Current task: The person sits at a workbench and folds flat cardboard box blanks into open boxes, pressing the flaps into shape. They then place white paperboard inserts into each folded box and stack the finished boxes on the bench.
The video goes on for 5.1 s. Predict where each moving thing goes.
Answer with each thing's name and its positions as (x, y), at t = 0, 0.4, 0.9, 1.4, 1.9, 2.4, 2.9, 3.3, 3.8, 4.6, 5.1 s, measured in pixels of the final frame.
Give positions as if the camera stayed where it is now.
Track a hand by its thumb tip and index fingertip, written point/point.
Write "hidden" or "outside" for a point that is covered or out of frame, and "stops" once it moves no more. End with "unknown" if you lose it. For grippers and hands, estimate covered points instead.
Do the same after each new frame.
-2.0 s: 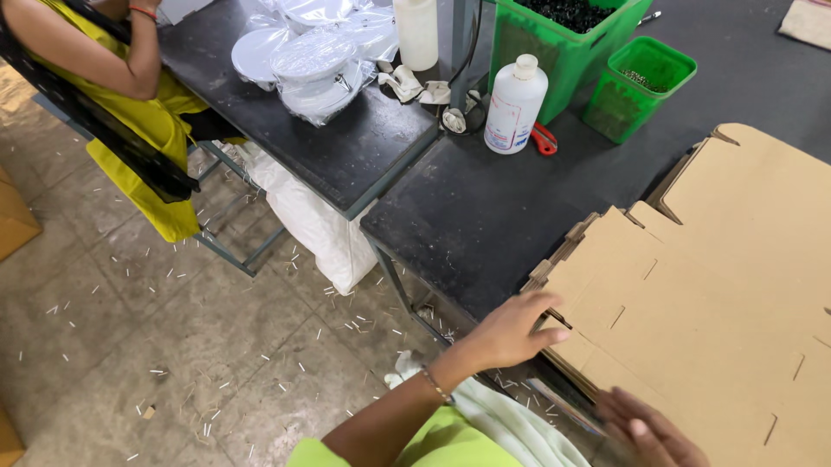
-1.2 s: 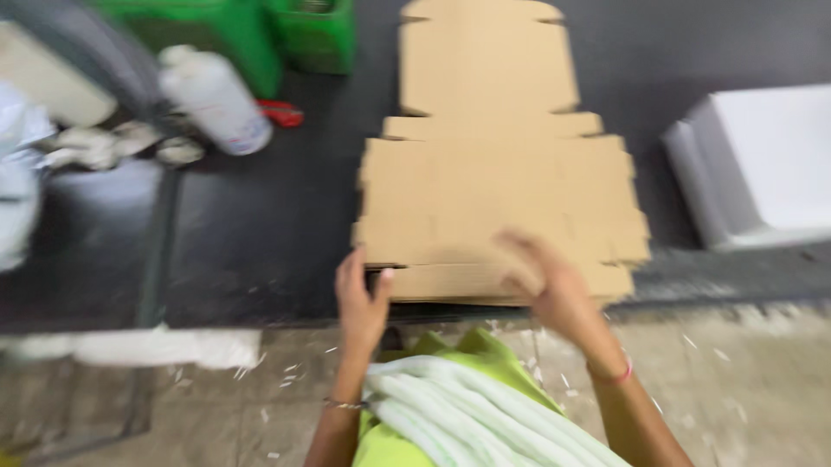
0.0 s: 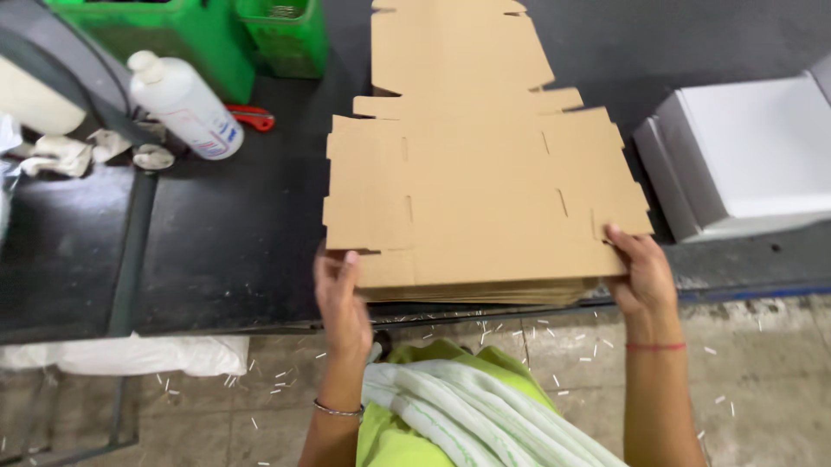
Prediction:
brown and white cardboard box blank: (474, 162) (459, 158) (462, 167) (460, 172) (446, 166) (446, 174) (435, 165) (441, 160) (434, 158) (450, 157) (444, 166)
left hand: (349, 258)/(341, 246) (395, 248)/(388, 216) (463, 260)/(446, 222) (400, 139)/(385, 132) (415, 159)/(409, 135) (383, 101)/(394, 117) (271, 224)/(292, 220) (411, 307)/(412, 274) (388, 254)/(390, 220) (358, 71)/(398, 94) (365, 123)/(361, 111)
right hand: (611, 228)/(607, 218) (567, 236)/(570, 215) (478, 240)/(484, 218) (527, 141)/(526, 147) (484, 164)/(496, 142) (543, 92)/(504, 121) (614, 241)/(581, 244) (479, 300)/(481, 291) (448, 287)/(437, 258) (454, 254)/(447, 245) (444, 257)/(440, 244)

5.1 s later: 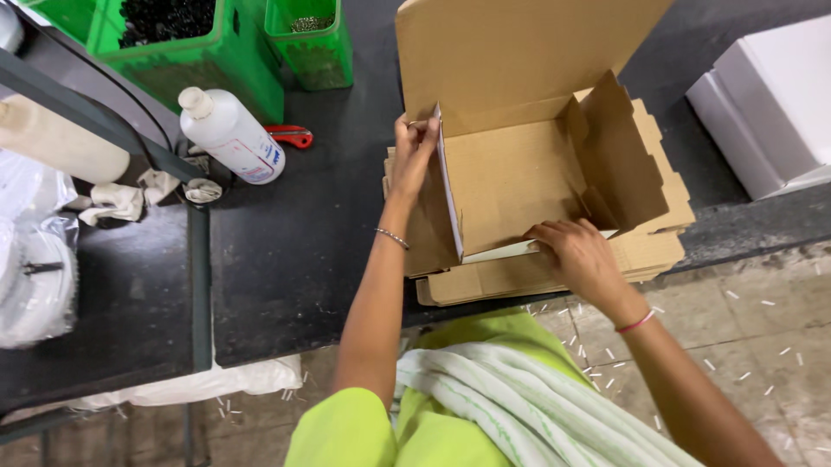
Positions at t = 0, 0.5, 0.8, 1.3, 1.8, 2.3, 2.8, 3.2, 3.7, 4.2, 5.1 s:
brown and white cardboard box blank: (513, 156) (525, 152) (515, 155) (540, 143) (520, 153) (520, 149) (540, 180) (555, 163) (554, 162) (537, 153) (534, 163)
left hand: (431, 124)/(419, 112) (471, 146)/(438, 127) (449, 153)/(432, 128) (476, 212)/(444, 192) (549, 238)/(531, 225) (480, 213)/(487, 207) (534, 280)/(515, 250) (478, 225)/(484, 206) (564, 270)/(529, 235) (523, 225)/(503, 224) (549, 237)/(529, 235)
right hand: (534, 248)/(528, 236) (510, 262)/(508, 250) (502, 260)/(511, 227) (539, 241)/(535, 219) (551, 241)/(562, 227) (531, 286)/(526, 246) (645, 219)/(616, 196) (650, 228)/(639, 209) (650, 228)/(616, 207) (608, 201)/(597, 186) (558, 241)/(574, 218)

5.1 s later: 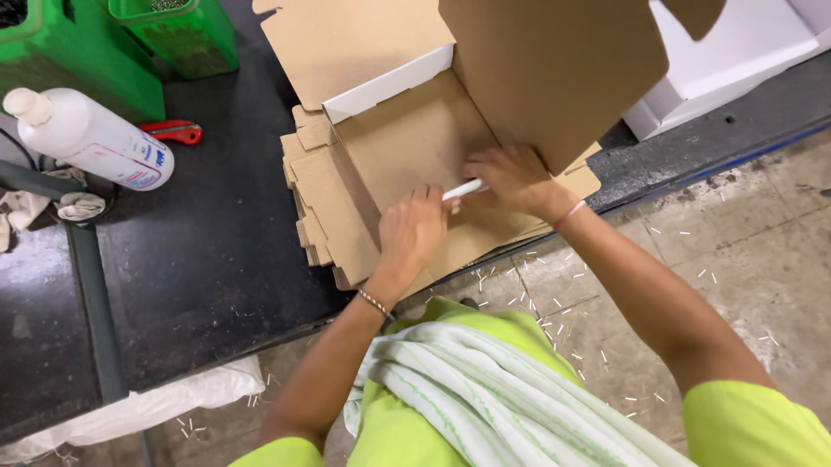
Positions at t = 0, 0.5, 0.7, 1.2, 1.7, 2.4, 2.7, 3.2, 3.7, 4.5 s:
brown and white cardboard box blank: (435, 130) (435, 142) (444, 136) (481, 103) (389, 141) outside outside hidden hidden hidden
left hand: (455, 202)/(437, 202) (443, 205)/(415, 170) (381, 241)/(359, 240) (396, 268)/(371, 244) (382, 246)/(343, 232) (64, 430)/(45, 450) outside (204, 234)/(172, 223) (336, 247)/(293, 225) (339, 229)/(310, 213)
right hand: (466, 204)/(478, 180) (508, 195)/(499, 173) (455, 246)/(439, 212) (550, 174)/(551, 166) (487, 213)/(473, 208) (412, 205)/(409, 190) (400, 207)/(396, 195) (401, 214)/(398, 202) (531, 178)/(560, 144) (348, 96)/(343, 57)

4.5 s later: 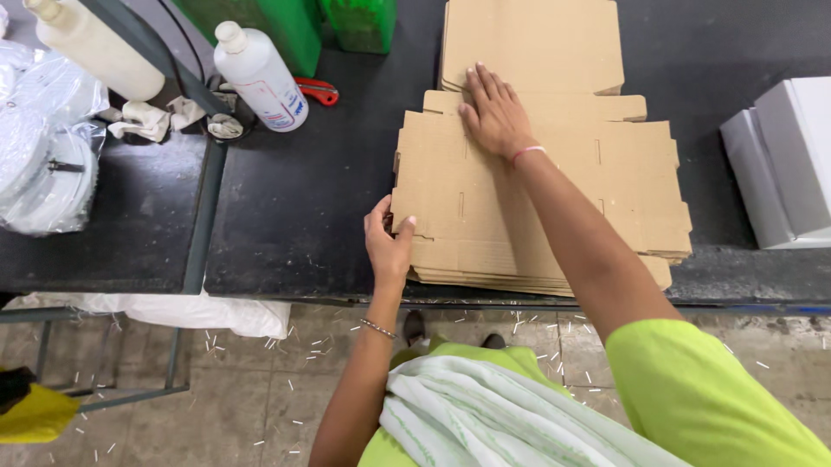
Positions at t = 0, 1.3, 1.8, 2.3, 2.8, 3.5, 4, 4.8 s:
brown and white cardboard box blank: (535, 143) (503, 174) (531, 161) (527, 173) (523, 177) (528, 167) (523, 166) (530, 152)
left hand: (411, 220)/(392, 197) (379, 236)/(384, 217) (517, 260)/(498, 210) (473, 160)/(452, 144) (464, 139)/(449, 115) (500, 138)/(495, 133) (455, 78)/(458, 96) (480, 290)/(479, 254)
right hand: (464, 106)/(473, 70) (635, 271)/(638, 261) (530, 247)/(568, 202) (605, 176)/(607, 162) (597, 158)/(610, 149) (567, 147)/(576, 145) (645, 90)/(613, 128) (542, 303)/(555, 285)

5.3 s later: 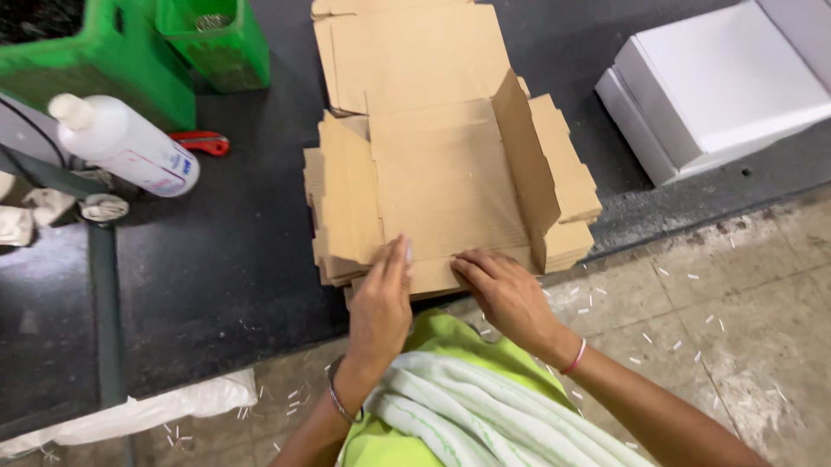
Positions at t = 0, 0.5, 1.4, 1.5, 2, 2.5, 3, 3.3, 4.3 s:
brown and white cardboard box blank: (441, 156) (441, 133) (433, 192) (434, 189) (443, 182) (439, 184) (442, 181) (429, 156) (429, 148)
left hand: (411, 267)/(404, 230) (304, 125)/(333, 121) (324, 161)/(361, 151) (329, 163)/(359, 159) (335, 165)/(365, 164) (344, 164)/(368, 158) (346, 162)/(363, 160) (353, 158)/(335, 150) (376, 170)/(349, 158)
right hand: (476, 296)/(458, 265) (483, 236)/(474, 230) (575, 150)/(566, 147) (571, 143)/(563, 140) (510, 105)/(519, 99) (495, 131)/(504, 122) (526, 280)/(506, 246) (524, 224)/(499, 226) (426, 254)/(424, 213)

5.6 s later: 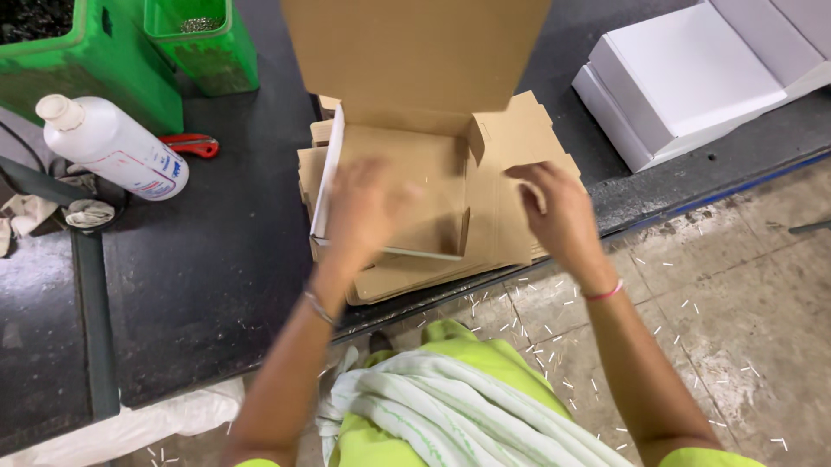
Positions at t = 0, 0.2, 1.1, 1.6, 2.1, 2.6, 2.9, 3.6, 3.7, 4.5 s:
brown and white cardboard box blank: (405, 162) (402, 165) (433, 139) (430, 128) (423, 123) (424, 117) (417, 114) (421, 121) (425, 120) (187, 236)
left hand: (413, 191)/(386, 163) (475, 255)/(467, 240) (396, 229)/(406, 206) (393, 206)/(395, 190) (428, 232)/(402, 189) (405, 188)/(390, 179) (398, 173)/(386, 142) (432, 181)/(413, 185) (436, 183)/(418, 185) (265, 329)/(254, 314)
right hand: (523, 188)/(509, 173) (531, 198)/(529, 181) (529, 245)/(538, 205) (506, 220)/(491, 185) (512, 191)/(465, 174) (489, 155)/(458, 145) (470, 139)/(446, 127) (433, 188)/(445, 169) (441, 190)/(455, 174) (380, 260)/(372, 251)

